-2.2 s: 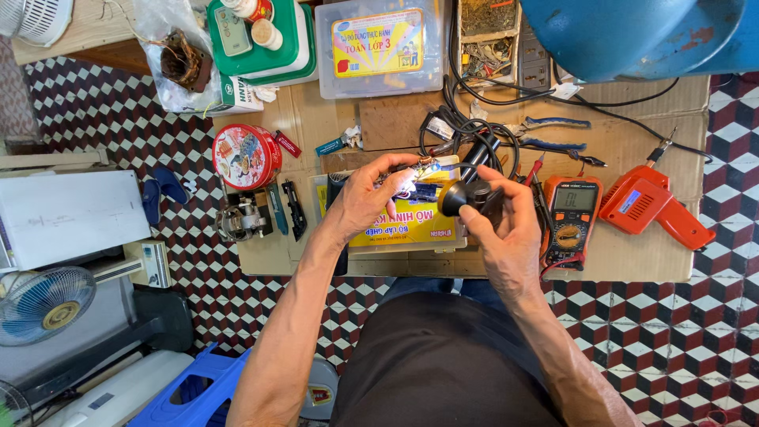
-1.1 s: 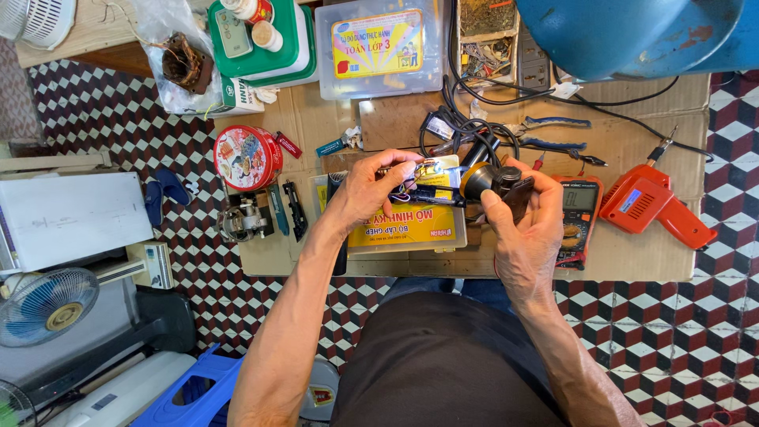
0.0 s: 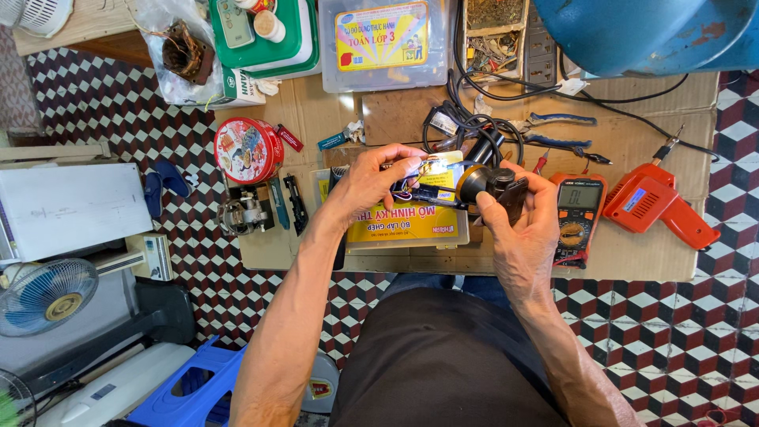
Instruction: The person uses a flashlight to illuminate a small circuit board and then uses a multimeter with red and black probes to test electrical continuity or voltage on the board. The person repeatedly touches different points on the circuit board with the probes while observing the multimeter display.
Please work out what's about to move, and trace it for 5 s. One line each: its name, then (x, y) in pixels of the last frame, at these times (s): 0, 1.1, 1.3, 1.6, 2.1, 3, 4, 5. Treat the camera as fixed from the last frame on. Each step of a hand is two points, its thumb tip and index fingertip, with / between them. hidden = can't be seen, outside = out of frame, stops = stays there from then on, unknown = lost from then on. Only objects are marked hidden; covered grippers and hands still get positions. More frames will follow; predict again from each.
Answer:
left hand: (415, 162)/(424, 159) (418, 167)/(428, 161) (418, 173)/(429, 164) (419, 179)/(430, 163) (421, 188)/(429, 162) (418, 183)/(425, 161) (415, 168)/(428, 162) (422, 194)/(431, 165)

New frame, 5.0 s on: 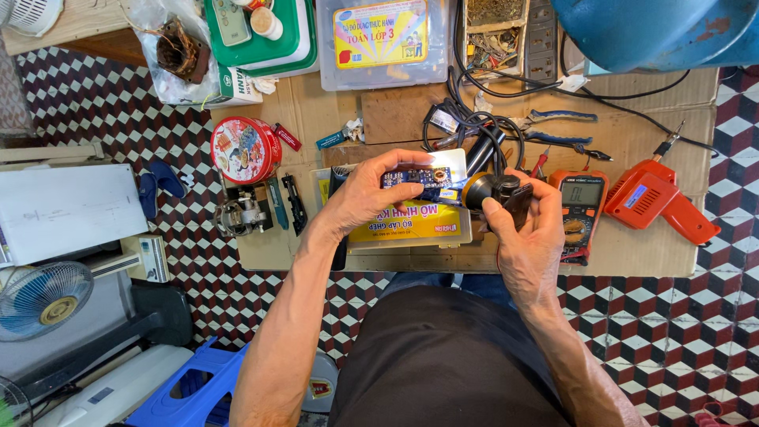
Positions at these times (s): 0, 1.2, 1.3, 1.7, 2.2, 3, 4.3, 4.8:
black headlamp flashlight with gold ring: (495, 193) (482, 201) (482, 202) (481, 202) (476, 205) (476, 206) (491, 208) (496, 196)
small blue circuit board: (416, 178) (418, 183) (418, 184) (419, 183) (418, 183) (419, 183) (425, 193) (414, 181)
left hand: (422, 191)/(430, 162) (421, 200)/(433, 160) (421, 199)/(433, 160) (422, 199)/(431, 166) (419, 199)/(433, 166) (418, 199)/(435, 169) (441, 202)/(437, 178) (426, 187)/(427, 170)
right hand: (491, 205)/(514, 179) (475, 214)/(497, 184) (473, 215)/(497, 185) (472, 214)/(497, 184) (468, 217)/(493, 187) (465, 221)/(494, 192) (476, 226)/(510, 198) (486, 210)/(517, 180)

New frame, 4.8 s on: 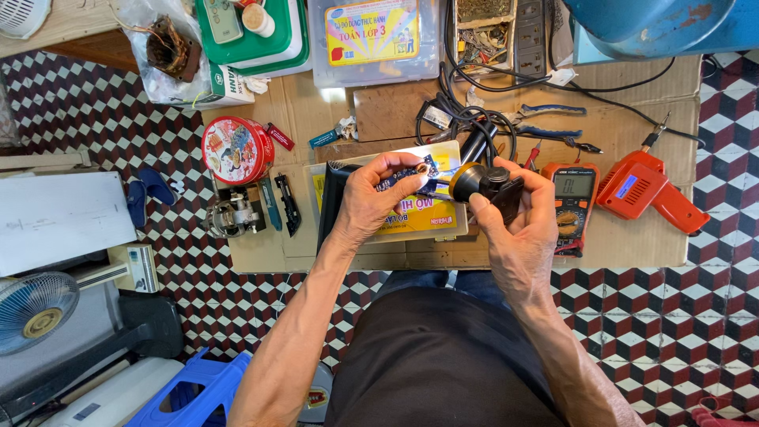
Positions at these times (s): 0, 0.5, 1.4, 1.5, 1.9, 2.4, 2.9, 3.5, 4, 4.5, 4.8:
black headlamp flashlight with gold ring: (486, 187) (478, 180) (482, 179) (484, 180) (475, 197) (463, 216) (467, 212) (584, 189) (614, 161) outside outside
small blue circuit board: (406, 177) (407, 178) (418, 179) (419, 179) (423, 175) (426, 176) (430, 177) (433, 178) (433, 195) stops
left hand: (417, 181)/(417, 165) (417, 186)/(417, 169) (427, 189)/(422, 166) (425, 189)/(423, 161) (421, 182)/(423, 159) (419, 182)/(424, 163) (424, 186)/(424, 167) (420, 189)/(406, 156) (364, 251)/(349, 228) (419, 283)/(400, 263) (445, 283)/(429, 262)
right hand: (477, 201)/(505, 172) (476, 191)/(497, 165) (480, 190)/(502, 170) (482, 190)/(503, 170) (461, 214)/(492, 184) (444, 234)/(475, 201) (450, 234)/(482, 203) (577, 209)/(607, 187) (636, 177)/(632, 159) outside outside

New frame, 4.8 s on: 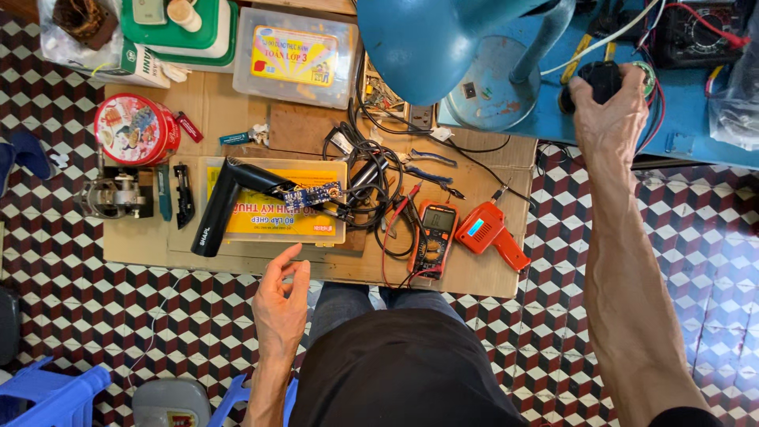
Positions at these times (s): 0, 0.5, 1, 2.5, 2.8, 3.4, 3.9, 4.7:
red multimeter probe: (402, 208) (402, 208) (414, 194) (300, 267) (218, 291) (226, 233) (263, 196) (269, 186)
black multimeter probe: (414, 215) (423, 219) (469, 254) (423, 254) (601, 269) (361, 212) (344, 197) (349, 208)
left hand: (306, 266)/(298, 247) (389, 269)/(389, 257) (405, 217)/(404, 207) (308, 286)/(283, 251) (228, 312)/(226, 278) (211, 247)/(224, 223) (270, 198)/(268, 187) (282, 186)/(284, 180)
right hand: (580, 84)/(623, 66) (429, 233)/(446, 223) (462, 273)/(460, 270) (427, 280)/(419, 248) (600, 299)/(590, 243) (360, 229)/(359, 210) (339, 205)/(344, 197) (330, 202)/(334, 194)

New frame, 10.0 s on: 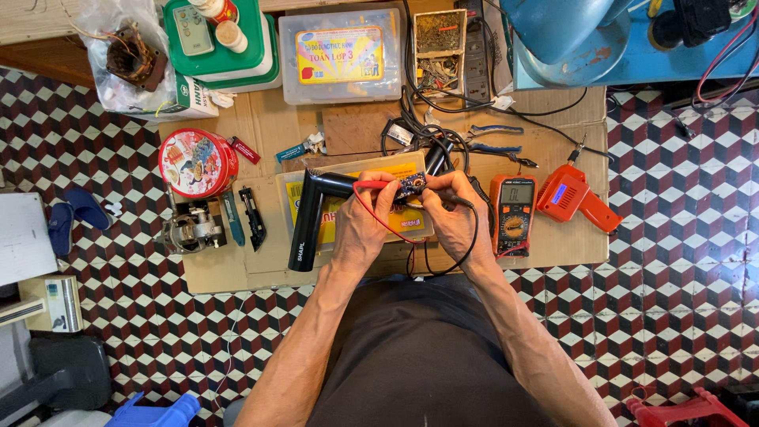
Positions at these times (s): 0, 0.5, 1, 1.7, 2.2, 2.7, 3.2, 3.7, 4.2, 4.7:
red multimeter probe: (374, 185) (376, 186) (380, 187) (381, 191) (383, 187) (389, 181) (383, 182) (379, 186) stops

